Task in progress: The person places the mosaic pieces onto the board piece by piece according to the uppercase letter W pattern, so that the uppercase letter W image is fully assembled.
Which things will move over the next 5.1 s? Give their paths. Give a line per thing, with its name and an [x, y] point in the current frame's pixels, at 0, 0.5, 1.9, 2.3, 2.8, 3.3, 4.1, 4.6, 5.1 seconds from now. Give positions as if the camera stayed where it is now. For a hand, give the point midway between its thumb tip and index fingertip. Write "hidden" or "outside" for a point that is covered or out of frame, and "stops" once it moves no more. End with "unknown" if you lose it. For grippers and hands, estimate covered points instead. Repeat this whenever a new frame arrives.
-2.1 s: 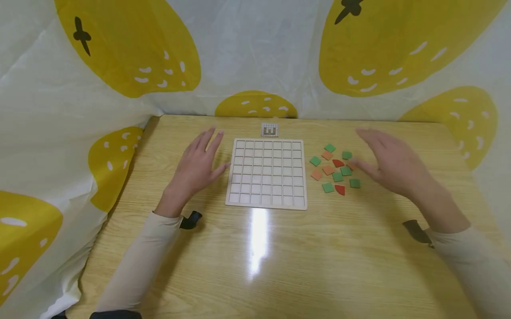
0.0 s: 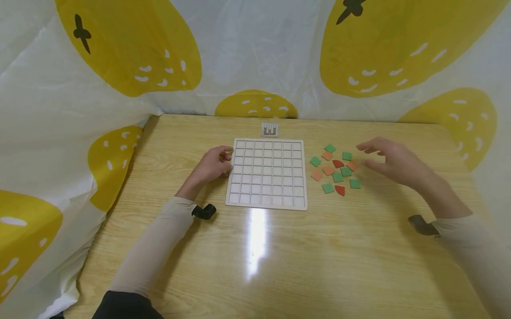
right hand: [367, 156] [364, 159] [357, 168] [355, 173] [355, 173] [351, 174] [352, 175] [353, 175] [353, 171]

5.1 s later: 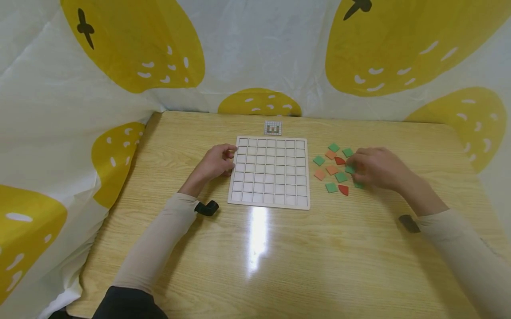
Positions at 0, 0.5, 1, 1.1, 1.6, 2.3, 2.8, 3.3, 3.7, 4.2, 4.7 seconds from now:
green square mosaic tile: [350, 169] [350, 170] [352, 170] [352, 170] [351, 169] [346, 164] [336, 162] [326, 160] [319, 158] [310, 157] [301, 159]
right hand: [358, 171] [357, 172] [359, 175] [359, 175] [358, 172] [352, 168] [340, 166] [332, 162] [325, 160] [315, 159] [305, 161]

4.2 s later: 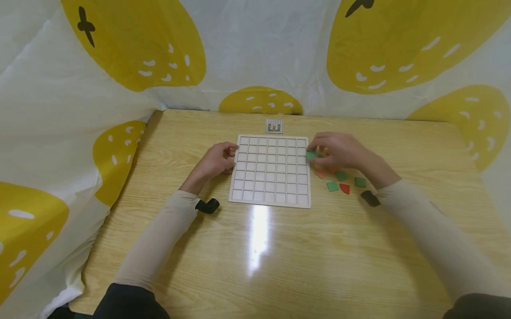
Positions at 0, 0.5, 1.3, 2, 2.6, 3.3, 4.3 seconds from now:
green square mosaic tile: [311, 155] [302, 157] [292, 158] stops
right hand: [316, 157] [306, 159] [296, 160] [296, 160] [297, 160] [323, 157] [341, 171]

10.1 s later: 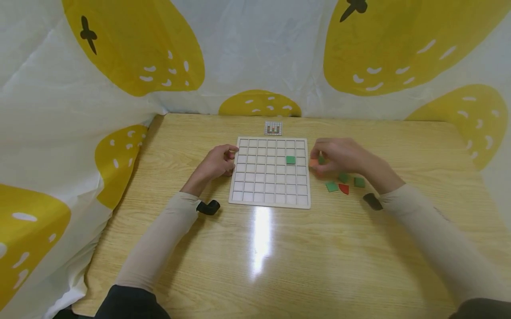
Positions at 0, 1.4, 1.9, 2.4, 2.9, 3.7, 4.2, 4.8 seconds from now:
orange square mosaic tile: [314, 163] [293, 167] stops
right hand: [321, 165] [299, 169] [297, 170] [298, 170] [299, 169] [319, 169] [329, 171] [345, 178]

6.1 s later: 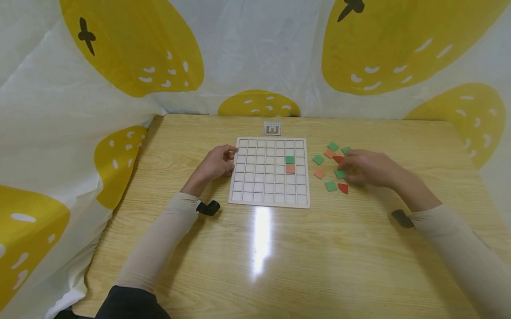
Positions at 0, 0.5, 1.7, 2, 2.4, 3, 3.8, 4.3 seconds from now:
green square mosaic tile: [340, 175] [339, 173] [338, 172] [339, 172] [338, 171] [331, 166] [317, 165] [308, 168]
right hand: [349, 177] [348, 176] [348, 175] [348, 176] [347, 175] [341, 169] [324, 169] [315, 170]

